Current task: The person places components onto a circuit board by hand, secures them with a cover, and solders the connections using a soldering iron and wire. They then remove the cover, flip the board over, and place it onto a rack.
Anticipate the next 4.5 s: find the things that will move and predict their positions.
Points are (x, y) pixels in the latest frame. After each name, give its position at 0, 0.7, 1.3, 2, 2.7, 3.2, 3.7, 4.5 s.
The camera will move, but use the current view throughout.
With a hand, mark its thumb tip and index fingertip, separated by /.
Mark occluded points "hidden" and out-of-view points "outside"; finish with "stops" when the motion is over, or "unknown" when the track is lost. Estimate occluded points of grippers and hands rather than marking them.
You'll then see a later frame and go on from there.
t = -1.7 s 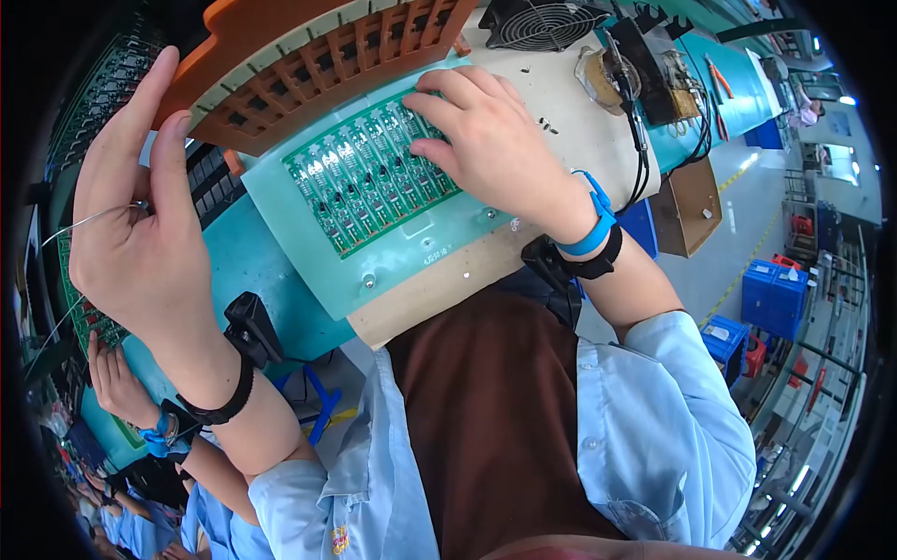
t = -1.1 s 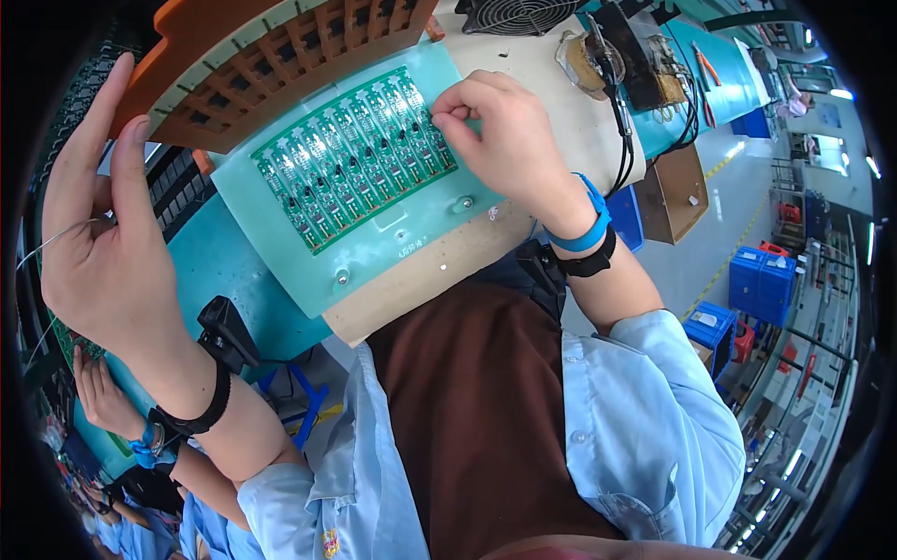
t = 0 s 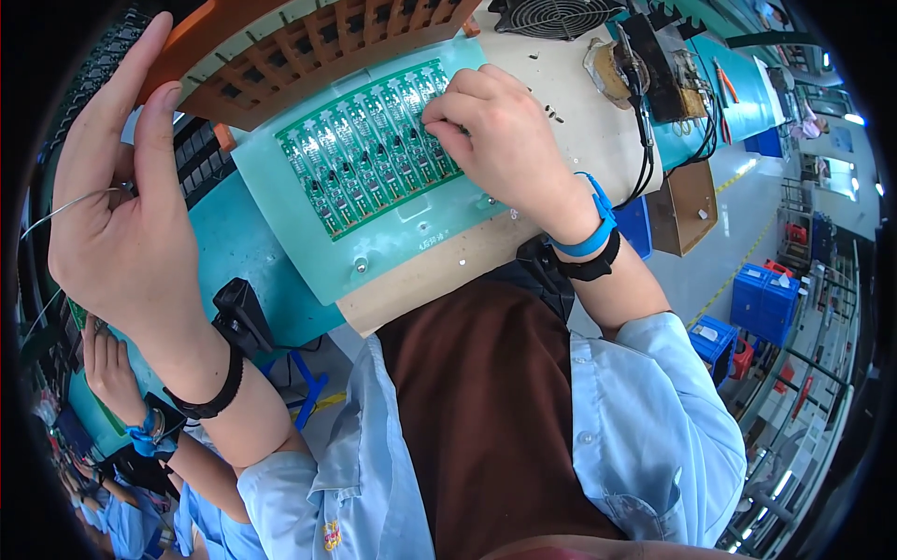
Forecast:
orange hinged fixture cover: (315, 49) (319, 53) (318, 58) (314, 64) (349, 21) (516, 93) (752, 321) (722, 302)
thin silver solder wire: (73, 202) (73, 205) (72, 216) (71, 223) (101, 269) (136, 323) outside outside
left hand: (176, 82)/(176, 31) (175, 74)/(169, 12) (211, 71)/outside (189, 101)/(189, 32) (218, 78)/(239, 16) (257, 151)/(278, 27) (480, 405)/(845, 280) (491, 394)/(757, 252)
right hand: (442, 126)/(435, 122) (420, 137)/(415, 131) (397, 147)/(394, 142) (370, 156)/(370, 154) (387, 156)/(383, 149) (420, 199)/(418, 198) (487, 240)/(488, 237) (447, 254)/(448, 249)

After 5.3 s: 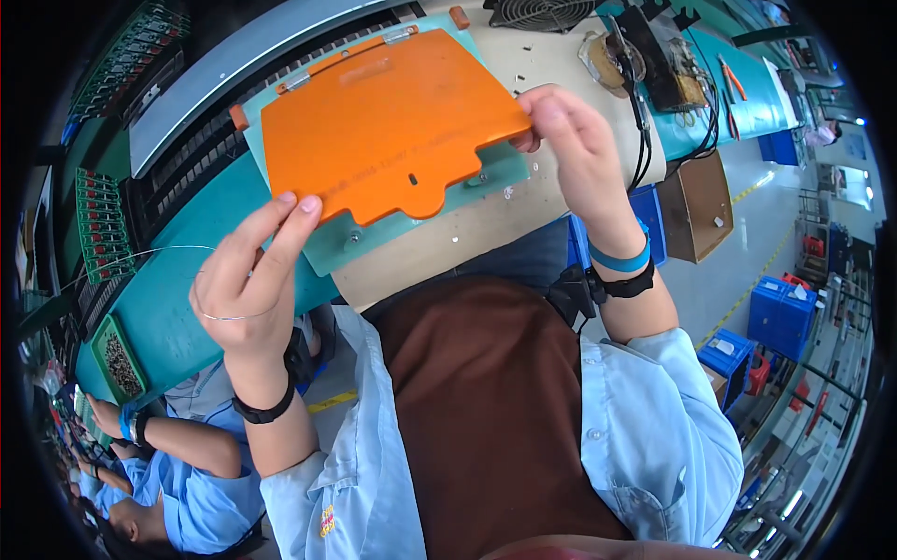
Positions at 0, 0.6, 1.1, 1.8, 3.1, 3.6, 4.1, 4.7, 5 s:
orange hinged fixture cover: (390, 129) (381, 142) (378, 141) (323, 52) (351, 50) (345, 55) (340, 60) (341, 61) (328, 74)
thin silver solder wire: (182, 248) (224, 263) (226, 266) (116, 240) (140, 228) (134, 230) (136, 231) (135, 231) (133, 223)
left hand: (288, 225)/(309, 195) (306, 248)/(336, 215) (305, 249)/(334, 217) (186, 162)/(187, 116) (206, 148)/(214, 97) (204, 154)/(210, 107) (208, 151)/(216, 103) (224, 154)/(230, 112) (217, 156)/(222, 112)
right hand: (521, 110)/(509, 115) (489, 153)/(497, 148) (485, 151)/(495, 147) (461, 99)/(459, 88) (441, 105)/(433, 101) (424, 112)/(416, 107) (402, 121)/(397, 117) (384, 129)/(381, 124) (360, 136)/(358, 133)

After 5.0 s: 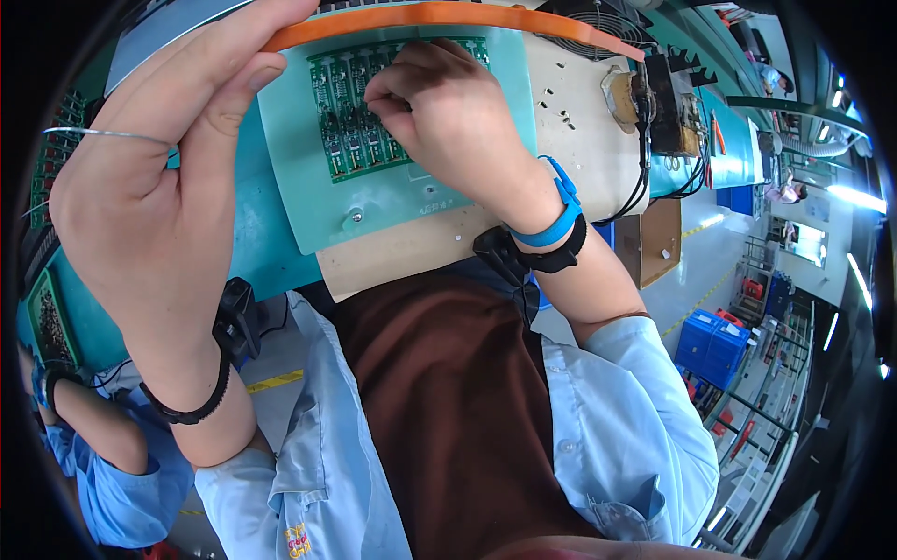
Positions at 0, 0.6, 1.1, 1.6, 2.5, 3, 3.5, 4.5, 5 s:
orange hinged fixture cover: (448, 17) (440, 22) (449, 31) (454, 40) (467, 45) (424, 113) (397, 116) (443, 19) (451, 27)
thin silver solder wire: (101, 133) (110, 128) (118, 119) (123, 119) (113, 155) (170, 197) (198, 214) (83, 181) (81, 188)
left hand: (255, 62)/(284, 8) (254, 66)/(275, 11) (274, 63)/(307, 7) (273, 75)/(302, 25) (252, 87)/(292, 31) (288, 208)/(326, 178) (292, 216)/(332, 192) (220, 82)/(251, 22) (227, 74)/(257, 23)
right hand: (384, 101)/(385, 98) (380, 106)/(377, 101) (381, 110)/(378, 104) (370, 110)/(371, 107) (382, 114)/(378, 104) (558, 149)/(542, 135) (502, 161)/(510, 145) (519, 93)/(513, 79) (471, 93)/(466, 82)

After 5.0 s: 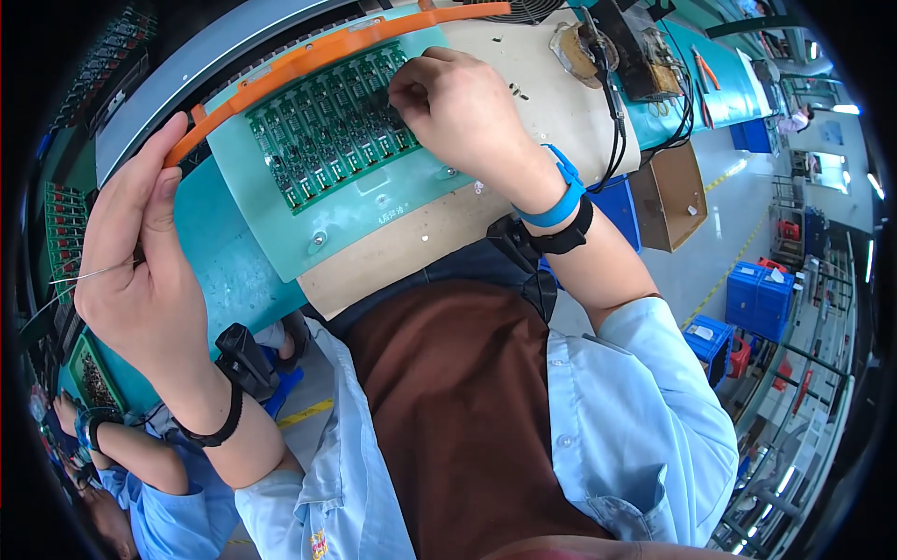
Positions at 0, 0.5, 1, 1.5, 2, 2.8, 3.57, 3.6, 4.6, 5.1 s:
orange hinged fixture cover: (325, 53) (321, 56) (322, 60) (324, 60) (351, 136) (348, 132) (295, 49) (294, 51) (276, 71) (281, 73)
thin silver solder wire: (84, 276) (90, 277) (90, 278) (89, 283) (164, 255) (183, 256) (86, 293) (87, 290) (106, 278) (106, 278)
left hand: (160, 168)/(168, 123) (165, 165)/(172, 122) (168, 168)/(173, 125) (164, 171)/(170, 129) (264, 249)/(284, 217) (283, 230)/(296, 204) (166, 148)/(167, 117) (163, 148)/(164, 118) (183, 164)/(179, 125) unknown
right hand: (407, 95)/(399, 87) (400, 100)/(399, 97) (393, 103)/(390, 97) (424, 89)/(418, 86) (490, 144)/(472, 125) (485, 150)/(466, 132) (460, 97)/(458, 63) (457, 93)/(454, 61) (361, 120)/(354, 115) (349, 124)/(344, 118)

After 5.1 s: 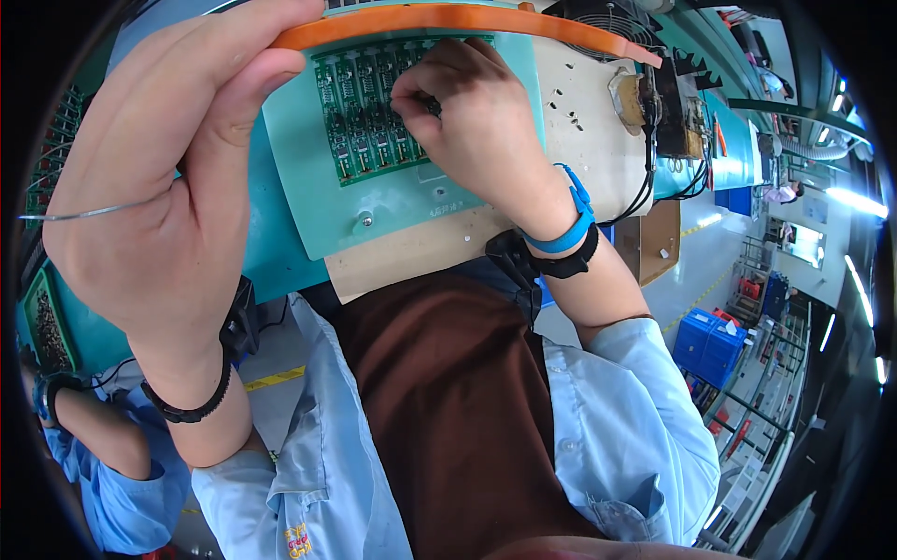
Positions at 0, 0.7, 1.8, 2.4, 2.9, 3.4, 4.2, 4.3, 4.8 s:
orange hinged fixture cover: (459, 21) (465, 28) (473, 28) (474, 21) (469, 11) (469, 9) (471, 16) (471, 16) (477, 30)
thin silver solder wire: (94, 211) (94, 211) (96, 197) (89, 205) (77, 209) (73, 210) (79, 209) (82, 204) (66, 222)
right hand: (411, 98)/(410, 91) (389, 104)/(389, 99) (371, 110)/(374, 102) (479, 90)/(478, 83) (445, 100)/(442, 93) (430, 99)/(426, 94) (448, 85)/(447, 78) (480, 78)/(476, 71) (512, 98)/(508, 89)

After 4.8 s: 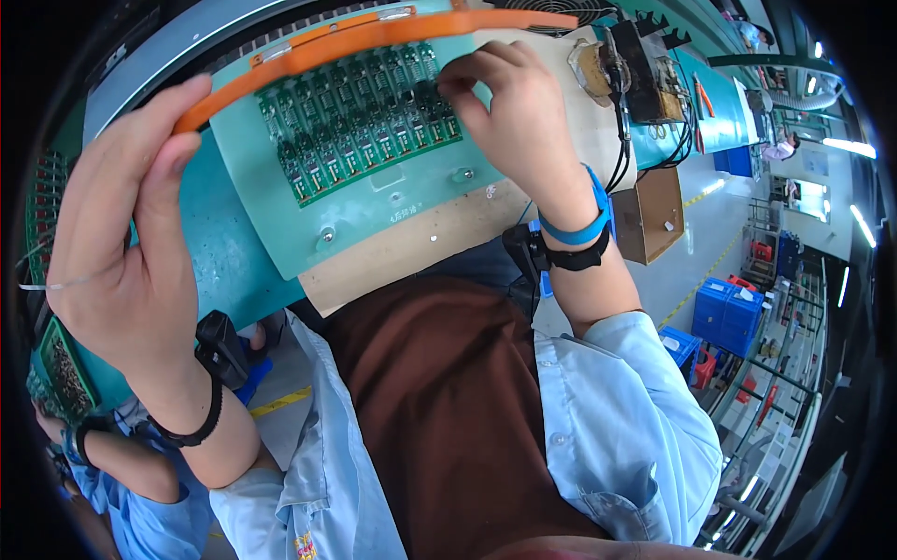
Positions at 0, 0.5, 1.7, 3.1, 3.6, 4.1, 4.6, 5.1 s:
orange hinged fixture cover: (367, 36) (372, 123) (354, 124) (357, 120) (375, 114) hidden hidden hidden
pale green soldering fixture: (364, 144) (364, 144) (364, 144) (358, 127) (362, 106) (402, 205) (411, 133) (371, 131)
green circuit board panel: (360, 122) hidden hidden hidden hidden (403, 179) (412, 124) (364, 127)
thin silver solder wire: (59, 286) (158, 229) (203, 291) (180, 188) (68, 280) (245, 277) (220, 213) (228, 203)
left hand: (169, 140)/(181, 95) (263, 245)/(286, 209) (273, 267)/(319, 217) (255, 194)/(195, 138) (230, 187)/(131, 84) (465, 362)/(531, 340) (300, 234)/(273, 179) (284, 221)/(264, 174)
right hand: (455, 90)/(449, 82) (504, 135)/(497, 130) (454, 165)/(455, 138) (488, 125)/(496, 95) (496, 127)/(516, 77) (571, 157)/(512, 99) (542, 104)/(513, 50) (453, 106)/(453, 50)

